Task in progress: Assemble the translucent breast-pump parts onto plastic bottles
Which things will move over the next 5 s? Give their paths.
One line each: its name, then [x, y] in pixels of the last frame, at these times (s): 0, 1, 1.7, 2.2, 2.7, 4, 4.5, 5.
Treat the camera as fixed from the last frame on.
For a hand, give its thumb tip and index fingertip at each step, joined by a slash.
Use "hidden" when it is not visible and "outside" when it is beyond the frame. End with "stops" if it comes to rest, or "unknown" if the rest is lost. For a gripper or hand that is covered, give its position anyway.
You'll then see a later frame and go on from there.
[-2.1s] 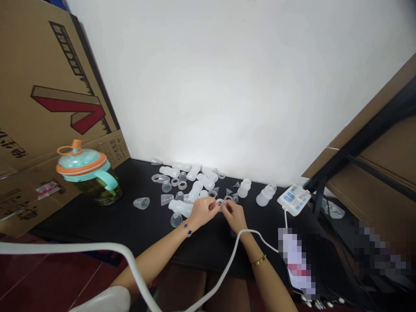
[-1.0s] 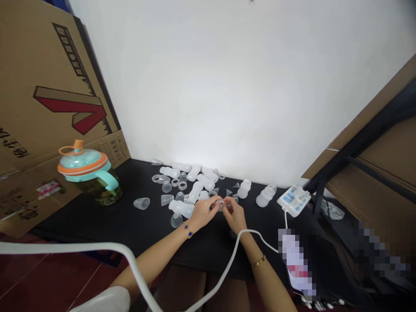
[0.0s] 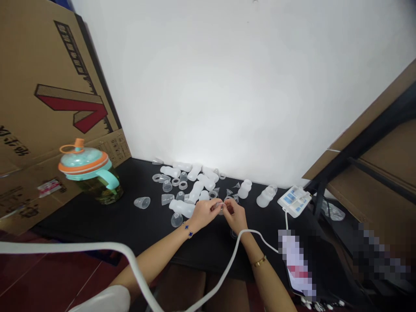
left hand: [220, 205]/[222, 205] [220, 206]/[222, 203] [217, 206]/[221, 202] [216, 205]/[220, 200] stops
right hand: [222, 205]/[223, 207] [222, 206]/[222, 206] [221, 207]/[220, 203] [221, 208]/[221, 197] stops

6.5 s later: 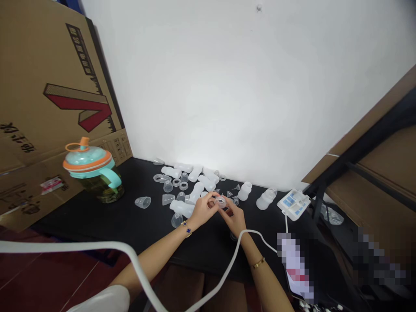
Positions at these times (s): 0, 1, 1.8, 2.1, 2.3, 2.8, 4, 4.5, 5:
right hand: [219, 208]/[221, 196] [218, 210]/[219, 199] [222, 204]/[224, 199] [221, 207]/[223, 198] [222, 207]/[223, 199] [222, 206]/[223, 200] [228, 203]/[231, 191] [236, 199]/[239, 190] [243, 194]/[250, 189]

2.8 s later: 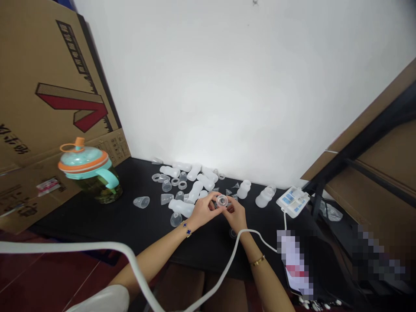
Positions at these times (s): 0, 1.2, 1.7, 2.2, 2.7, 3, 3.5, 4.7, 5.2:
translucent screw collar with silicone teat: [222, 201] [221, 201] [221, 201] [221, 201] [221, 201] [221, 201] [217, 194] stops
frosted plastic baby bottle: [244, 189] [244, 189] [244, 189] [244, 189] [244, 188] [245, 189] [240, 192] [228, 198] [229, 198]
left hand: [224, 207]/[221, 195] [221, 206]/[221, 195] [221, 206]/[221, 197] [222, 207]/[220, 196] [223, 207]/[221, 197] [222, 207]/[221, 197] [220, 200]/[217, 190] [221, 202]/[219, 193] [220, 198]/[218, 189]
right hand: [221, 205]/[222, 199] [227, 202]/[230, 189] [236, 197]/[238, 188] [242, 193]/[249, 187] [240, 191]/[248, 186] [241, 190]/[247, 187] [239, 194]/[239, 188] [232, 198]/[225, 197] [233, 198]/[226, 197]

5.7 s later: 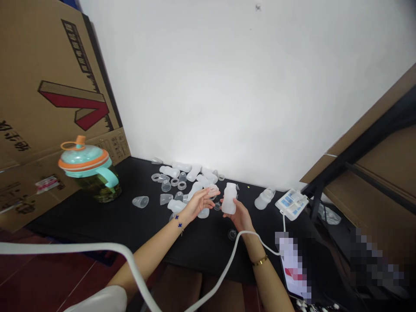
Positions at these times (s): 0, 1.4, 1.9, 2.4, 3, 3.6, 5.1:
frosted plastic baby bottle: [229, 198] [231, 198] [228, 199] [224, 201] stops
left hand: [210, 188]/[216, 191] [213, 193]/[213, 187] [211, 189]/[213, 188] [211, 189]/[211, 185] [214, 195]/[215, 187] stops
right hand: [233, 198]/[225, 197] [227, 203]/[232, 193] [229, 200]/[226, 194] [221, 207]/[222, 196] stops

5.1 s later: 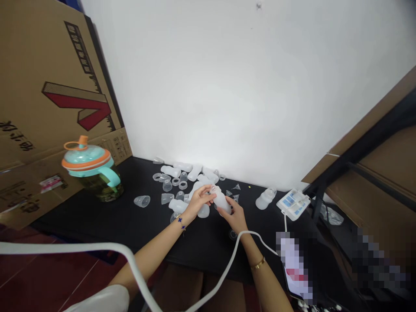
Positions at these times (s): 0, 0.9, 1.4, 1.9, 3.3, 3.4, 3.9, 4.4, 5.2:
right hand: [219, 207]/[222, 197] [219, 207]/[222, 197] [219, 208]/[222, 197] [220, 207]/[222, 198] [222, 206]/[223, 197] [220, 208]/[224, 197] [224, 203]/[225, 195] [230, 196]/[226, 194] [225, 202]/[228, 197]

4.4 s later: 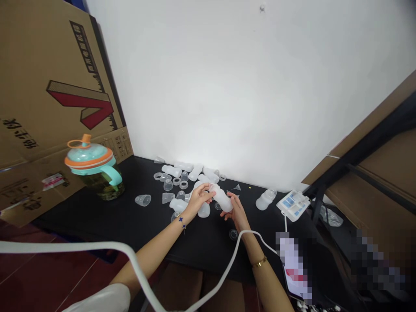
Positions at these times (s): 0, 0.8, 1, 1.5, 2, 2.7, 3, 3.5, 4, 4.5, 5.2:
right hand: [231, 196]/[226, 194] [225, 202]/[228, 197] [227, 200]/[227, 198] [230, 198]/[231, 193] [229, 200]/[230, 192] [230, 198]/[229, 196] [232, 197]/[232, 191] [226, 203]/[230, 190] [230, 198]/[229, 192] [226, 202]/[230, 190] [231, 197]/[229, 195]

